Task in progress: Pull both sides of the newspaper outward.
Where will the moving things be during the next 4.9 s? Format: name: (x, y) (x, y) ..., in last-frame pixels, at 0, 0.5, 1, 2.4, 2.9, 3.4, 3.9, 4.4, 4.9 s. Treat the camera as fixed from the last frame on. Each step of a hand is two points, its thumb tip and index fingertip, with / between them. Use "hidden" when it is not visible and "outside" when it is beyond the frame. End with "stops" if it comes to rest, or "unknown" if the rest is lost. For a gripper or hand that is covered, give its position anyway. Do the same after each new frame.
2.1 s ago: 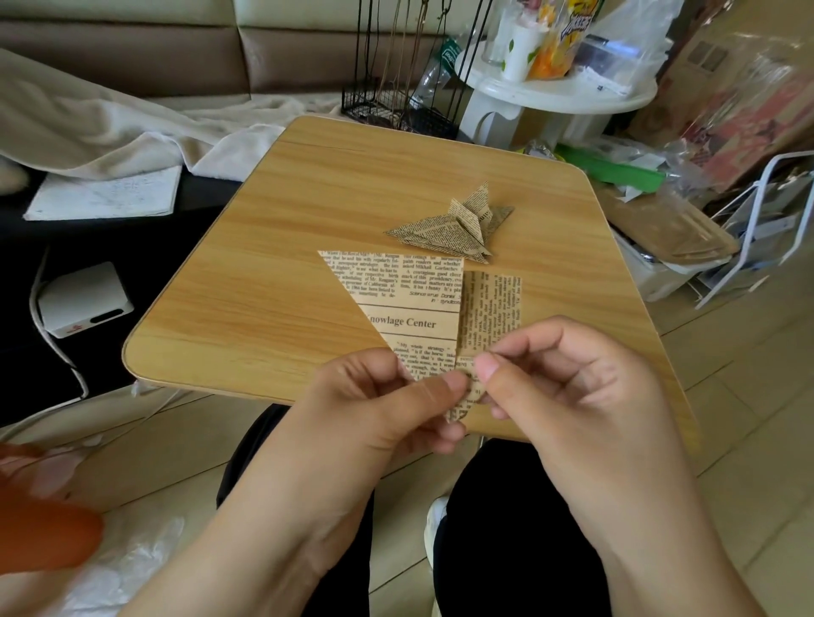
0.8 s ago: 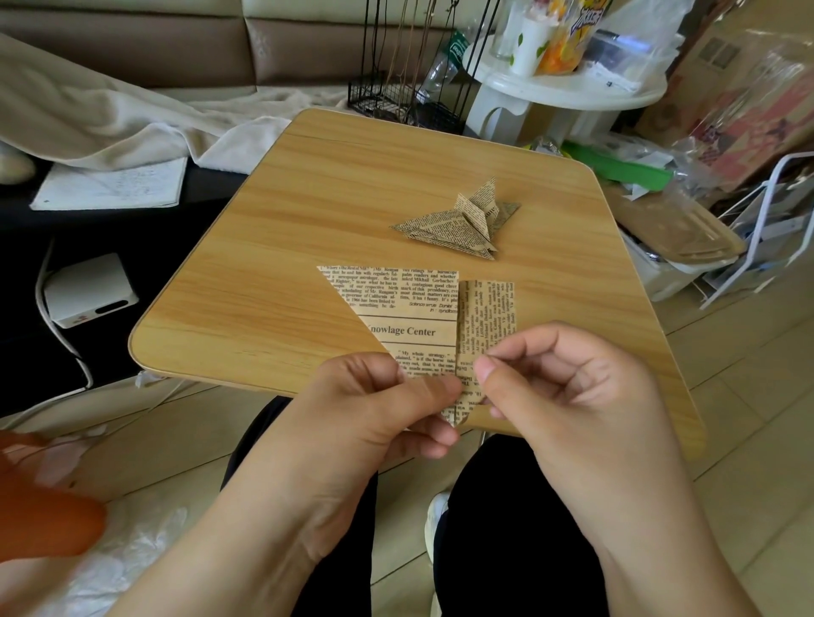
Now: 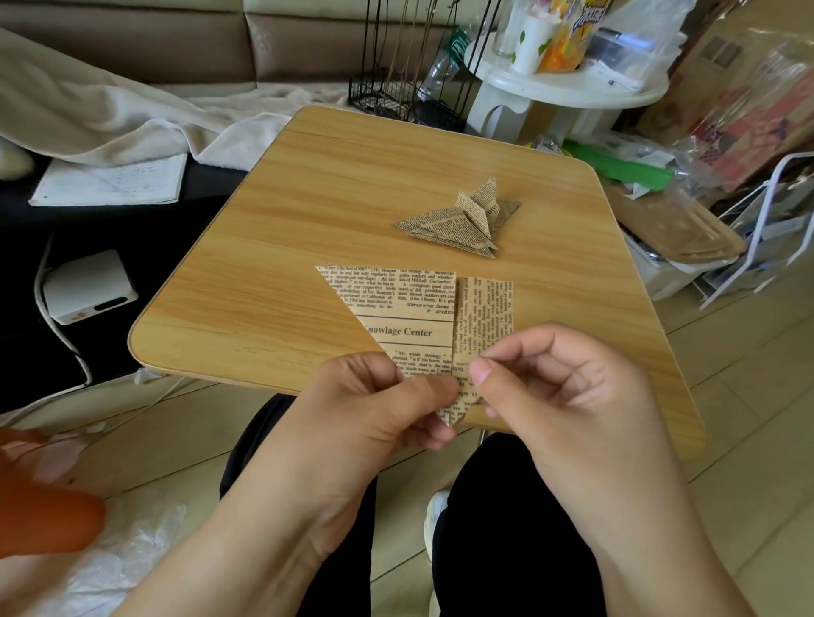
left hand: (470, 401)/(440, 413) (468, 391)/(447, 390) (466, 398)/(452, 393) (413, 397)/(421, 389) (412, 386)/(419, 390) (420, 369)/(411, 370) (412, 368)/(409, 372) stops
right hand: (458, 370)/(474, 360) (465, 384)/(475, 409) (476, 375)/(478, 412) (443, 359)/(452, 372) (440, 376)/(429, 372) (413, 376)/(429, 379) (418, 378)/(439, 376) (458, 372)/(469, 369) (411, 374)/(436, 373)

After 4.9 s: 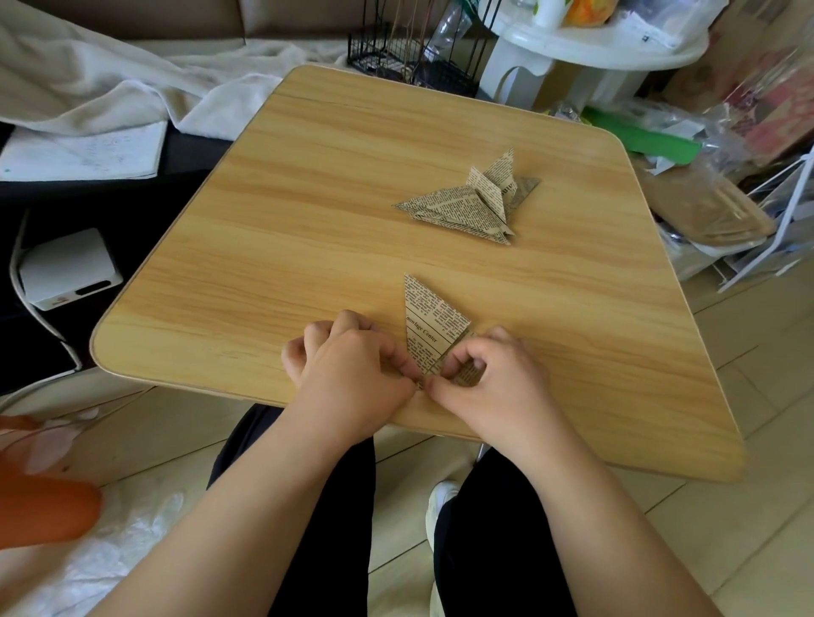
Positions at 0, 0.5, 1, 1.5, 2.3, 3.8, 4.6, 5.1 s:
folded newspaper-print paper: (435, 333) (435, 333) (443, 344) (467, 375) (467, 376) (444, 370) (449, 377) (441, 381)
left hand: (410, 372)/(415, 373) (414, 371)/(416, 374) (412, 371)/(418, 378) (406, 418)/(408, 410) (419, 375)/(407, 374) (419, 393)/(403, 376) (387, 369)/(403, 369) (396, 372)/(399, 355)
right hand: (415, 381)/(444, 381) (429, 387)/(447, 382) (478, 378)/(485, 373) (436, 421)/(425, 407) (435, 394)/(457, 377) (452, 370)/(469, 365) (499, 407)/(508, 411) (454, 392)/(475, 389)

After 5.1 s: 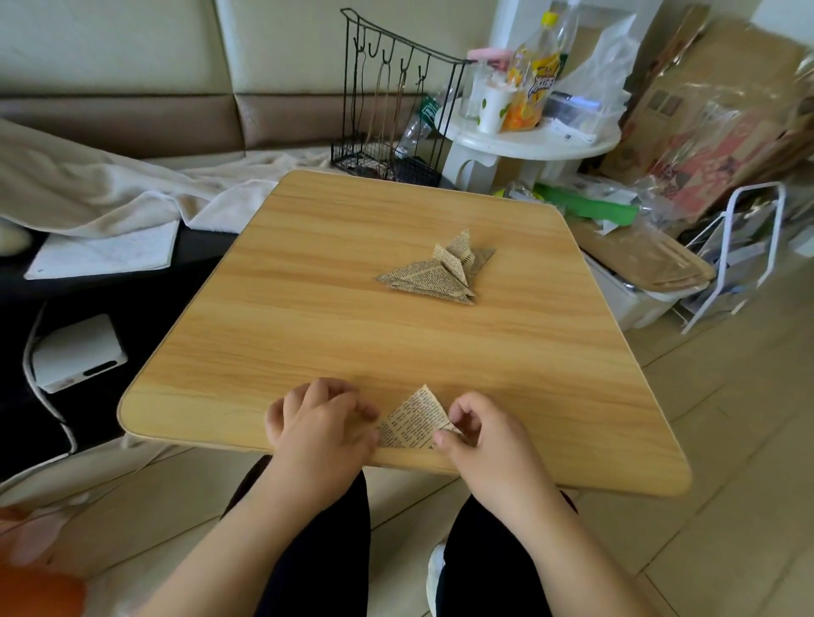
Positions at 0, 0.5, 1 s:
folded newspaper-print paper: (418, 422) (432, 338) (427, 278)
left hand: (380, 418)/(382, 403) (381, 334)/(384, 333) (300, 281)/(307, 277)
right hand: (430, 431)/(446, 425) (466, 356)/(463, 352) (455, 282)/(458, 275)

